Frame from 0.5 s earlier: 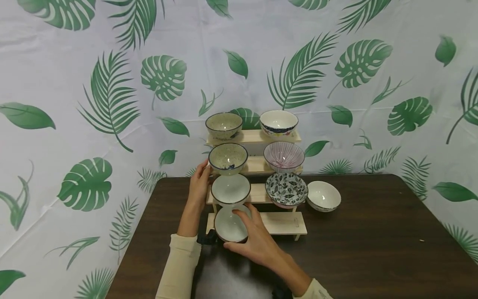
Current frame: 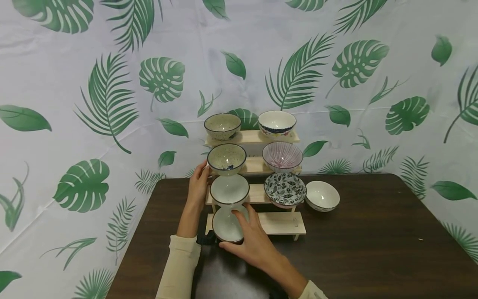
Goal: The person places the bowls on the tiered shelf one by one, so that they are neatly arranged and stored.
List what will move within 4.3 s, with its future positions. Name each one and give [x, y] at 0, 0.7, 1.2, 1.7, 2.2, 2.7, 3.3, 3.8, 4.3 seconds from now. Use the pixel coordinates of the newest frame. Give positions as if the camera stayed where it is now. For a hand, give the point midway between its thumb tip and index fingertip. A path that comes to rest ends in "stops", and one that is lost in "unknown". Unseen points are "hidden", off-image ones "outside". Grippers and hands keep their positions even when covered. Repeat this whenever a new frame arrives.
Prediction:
right hand: [227, 227] [229, 228] [235, 229] [246, 221] [258, 213] [272, 205] [289, 197] [301, 191] [309, 187]

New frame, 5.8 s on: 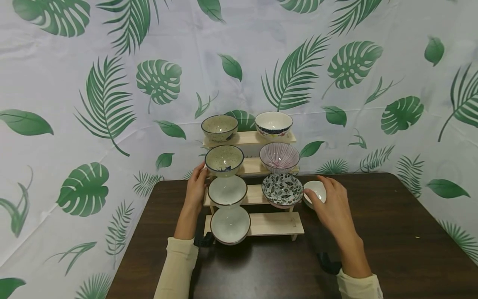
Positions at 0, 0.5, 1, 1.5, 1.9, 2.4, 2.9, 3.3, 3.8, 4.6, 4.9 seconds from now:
white bowl with patterned exterior: [319, 196] [319, 196] [319, 196] [319, 196] [318, 196] [319, 197] [319, 196] [320, 198] [325, 191] [326, 184] [326, 182]
right hand: [315, 183] [316, 185] [317, 189] [316, 192] [317, 194] [318, 195] [318, 194] [320, 193] [325, 187] [326, 179] [326, 179]

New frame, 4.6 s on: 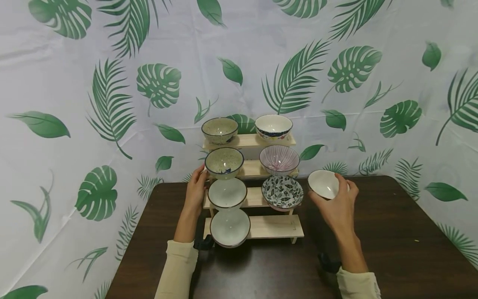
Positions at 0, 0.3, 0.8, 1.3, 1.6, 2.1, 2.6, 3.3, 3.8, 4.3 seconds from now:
white bowl with patterned exterior: [326, 187] [326, 186] [326, 185] [327, 183] [327, 184] [323, 186] [320, 190] [306, 196] [291, 202] [280, 209]
right hand: [325, 182] [326, 181] [326, 181] [326, 180] [326, 180] [324, 182] [322, 185] [306, 191] [291, 199] [279, 206]

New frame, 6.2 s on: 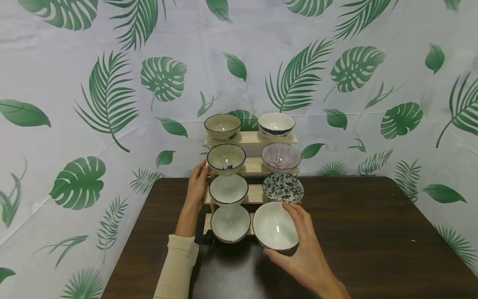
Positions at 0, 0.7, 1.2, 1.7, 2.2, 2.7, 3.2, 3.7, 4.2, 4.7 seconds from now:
white bowl with patterned exterior: [276, 226] [279, 234] [279, 236] [278, 235] [277, 233] [277, 229] [278, 226] [278, 225] [279, 223] hidden
right hand: [275, 226] [276, 232] [276, 236] [273, 238] [273, 234] [273, 231] [274, 229] [275, 227] [276, 225] unknown

